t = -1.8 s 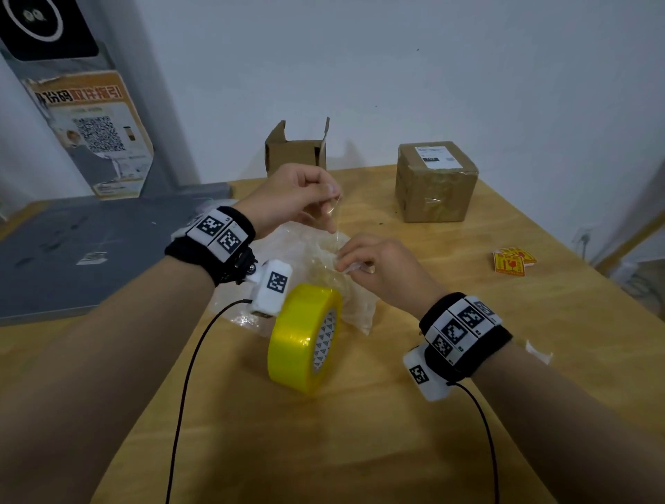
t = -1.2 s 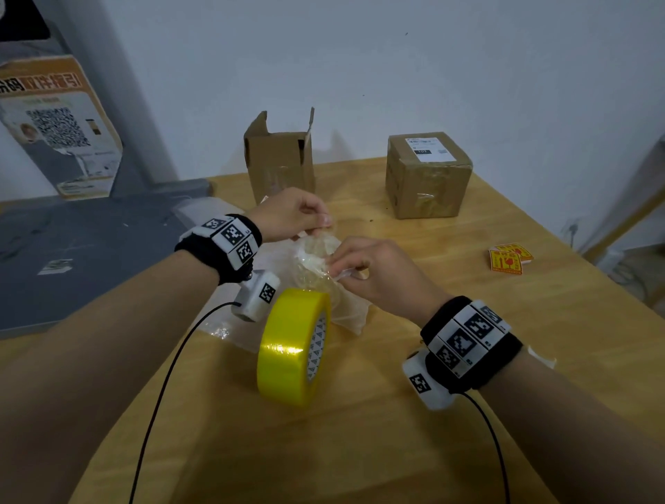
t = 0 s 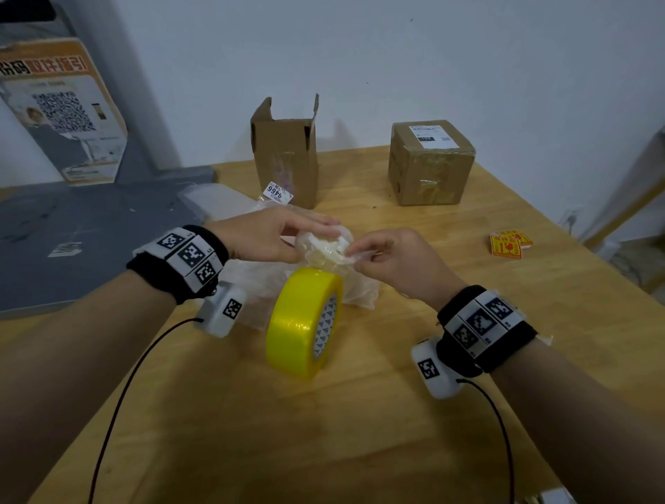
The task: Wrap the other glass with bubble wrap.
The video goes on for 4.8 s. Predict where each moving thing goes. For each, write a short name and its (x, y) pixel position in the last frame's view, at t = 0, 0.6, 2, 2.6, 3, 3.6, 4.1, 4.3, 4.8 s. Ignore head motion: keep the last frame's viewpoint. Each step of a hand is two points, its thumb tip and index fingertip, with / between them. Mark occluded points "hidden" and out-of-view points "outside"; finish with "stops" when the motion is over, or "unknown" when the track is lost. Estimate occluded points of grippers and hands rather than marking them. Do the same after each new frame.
yellow tape roll: (304, 322) (304, 322) (304, 322) (304, 322) (304, 322) (304, 322) (332, 318) (375, 302) (434, 276)
bubble-wrapped glass: (330, 258) (333, 257) (318, 254) (307, 258) (305, 258) (311, 262) (300, 244) (309, 263) (337, 273)
left hand: (306, 259)/(340, 234) (316, 268)/(338, 230) (309, 278)/(327, 233) (297, 283)/(301, 235) (295, 281)/(297, 234) (297, 280)/(300, 235) (301, 273)/(294, 228) (292, 276)/(298, 228) (309, 279)/(323, 233)
right hand: (360, 264)/(349, 256) (354, 260)/(357, 265) (339, 250)/(333, 254) (333, 260)/(336, 264) (340, 272)/(331, 260) (367, 242)/(372, 245) (327, 273)/(320, 277) (341, 273)/(369, 297) (398, 264)/(457, 259)

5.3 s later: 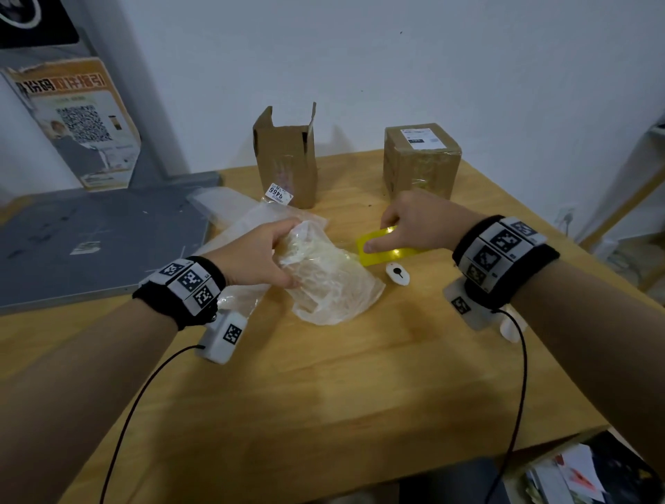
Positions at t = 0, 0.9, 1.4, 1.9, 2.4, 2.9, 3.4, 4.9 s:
yellow tape roll: (393, 245) (362, 246) (373, 233) (410, 223) (381, 232) (371, 222) (378, 231) (373, 218)
bubble-wrapped glass: (326, 272) (305, 287) (319, 279) (311, 261) (289, 217) (319, 224) (329, 257) (323, 253)
left hand: (296, 287)/(311, 243) (285, 300)/(299, 261) (295, 309)/(304, 255) (278, 295)/(286, 234) (285, 259)/(272, 205) (327, 265)/(304, 201) (323, 270)/(321, 243) (333, 265)/(323, 256)
right hand: (361, 247)/(408, 237) (333, 236)/(335, 221) (374, 213)/(370, 190) (399, 205)/(391, 187) (380, 220)/(371, 229) (378, 226)/(364, 241) (383, 232)/(363, 249) (386, 227)/(362, 242)

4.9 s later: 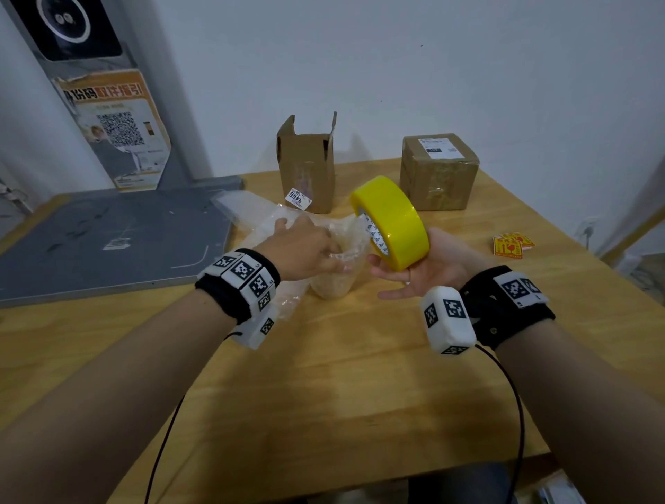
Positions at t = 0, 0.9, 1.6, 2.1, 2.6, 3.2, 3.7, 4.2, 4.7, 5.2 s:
yellow tape roll: (390, 223) (399, 221) (428, 237) (403, 272) (374, 257) (380, 297) (372, 297) (366, 298) (329, 275) (318, 260)
bubble-wrapped glass: (341, 256) (348, 255) (372, 245) (347, 246) (327, 253) (323, 239) (320, 223) (344, 233) (358, 232) (358, 232)
left hand: (350, 267)/(340, 259) (355, 271)/(361, 211) (389, 272)/(372, 219) (381, 240)/(348, 224) (353, 225)/(326, 231) (329, 220)/(310, 236) (316, 194)/(322, 218) (327, 254)/(334, 243) (351, 226)/(356, 250) (333, 243)/(340, 230)
right hand: (402, 233)/(379, 246) (406, 227)/(385, 246) (435, 216)/(429, 217) (382, 241)/(392, 245) (354, 242)/(381, 206) (341, 255)/(378, 272) (338, 251)/(354, 272) (345, 246)/(347, 259) (339, 236)/(332, 241) (366, 228)/(367, 245)

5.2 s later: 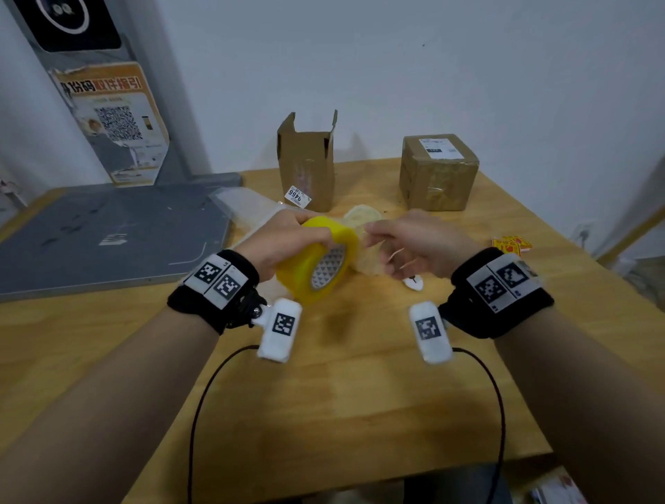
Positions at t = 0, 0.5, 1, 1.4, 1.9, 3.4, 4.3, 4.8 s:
yellow tape roll: (317, 259) (326, 255) (311, 273) stops
bubble-wrapped glass: (365, 237) (388, 251) (382, 248) stops
small white oval cutter: (412, 281) (412, 281) (412, 281) (412, 281) (415, 269) (368, 225) (353, 230) (381, 263)
left hand: (333, 242)/(340, 229) (343, 217)/(345, 221) (340, 240)/(339, 242) (343, 241)/(340, 243) (347, 238)/(338, 242) (345, 237)/(338, 240) (348, 238)/(334, 238) (341, 235)/(336, 239)
right hand: (366, 227)/(367, 245) (367, 258)/(353, 224) (369, 252)/(359, 208) (426, 275)/(439, 281) (407, 274)/(417, 275) (366, 234)/(392, 224) (353, 240)/(370, 228) (369, 251)/(376, 236)

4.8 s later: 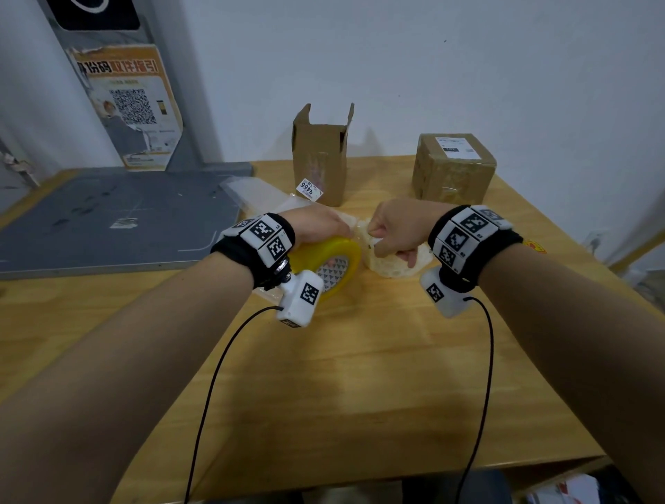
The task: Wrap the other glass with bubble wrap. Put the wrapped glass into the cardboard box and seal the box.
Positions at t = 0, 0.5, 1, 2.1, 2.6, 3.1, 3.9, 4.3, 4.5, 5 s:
yellow tape roll: (324, 266) (326, 265) (325, 270) (334, 264) (341, 292) (371, 293) (491, 215) (484, 235) (470, 255) (465, 273)
bubble-wrapped glass: (393, 255) (393, 255) (394, 247) (401, 243) (401, 243) (401, 243) (401, 243) (401, 243) (401, 243) (392, 243)
small white oval cutter: (394, 260) (418, 292) hidden hidden (430, 305) stops
left hand: (355, 230)/(349, 234) (357, 229)/(350, 237) (358, 236)/(351, 239) (349, 224)/(360, 219) (347, 246)/(346, 241) (381, 234)/(375, 245) (483, 173)/(488, 181) (457, 190)/(456, 195) (433, 189)/(441, 189) (342, 171)/(350, 165)
right hand: (382, 248)/(391, 232) (412, 295)/(435, 283) (369, 237)/(370, 210) (375, 191)/(379, 181) (351, 248)/(354, 253) (380, 245)/(385, 250) (472, 209)/(500, 161) (471, 247)/(486, 175) (453, 268)/(453, 206) (376, 238)/(371, 205)

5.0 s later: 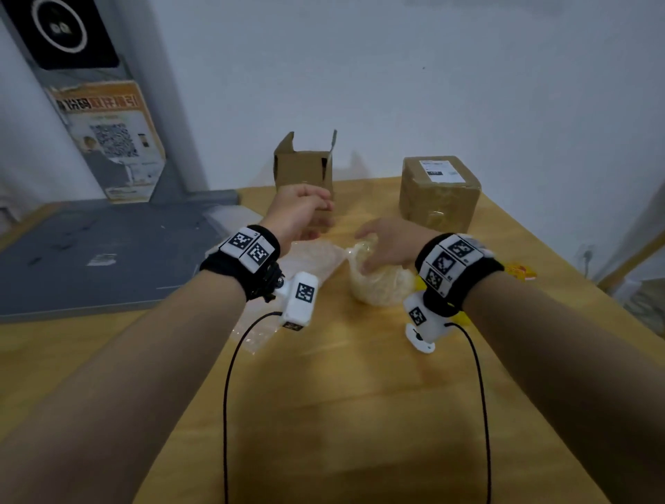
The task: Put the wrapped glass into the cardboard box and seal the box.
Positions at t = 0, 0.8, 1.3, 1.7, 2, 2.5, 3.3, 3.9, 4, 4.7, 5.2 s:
bubble-wrapped glass: (378, 274) (380, 248) (383, 105) (342, 161) (322, 201) (336, 237) (345, 248) (351, 256) (351, 256) (328, 244) hidden
open cardboard box: (303, 175) (316, 186) (339, 185) (350, 237) (358, 263) (356, 270) (350, 271) (352, 274) (353, 274) (330, 253) (343, 253)
left hand: (322, 204)/(330, 197) (299, 169)/(297, 179) (275, 173)/(286, 156) (269, 198)/(279, 178) (274, 222)/(284, 204) (270, 245)/(276, 223) (265, 247)/(276, 235) (266, 253)/(283, 242) (266, 253)/(283, 242) (302, 263)/(302, 239) (249, 258)/(259, 268)
right hand: (361, 270)/(355, 235) (364, 241)/(362, 217) (419, 80)/(417, 85) (353, 146)/(370, 116) (340, 194)/(350, 169) (343, 231)/(357, 226) (358, 224)/(364, 224) (343, 228)/(373, 244) (349, 211)/(376, 257) (389, 149)/(369, 190) (308, 271)/(314, 310)

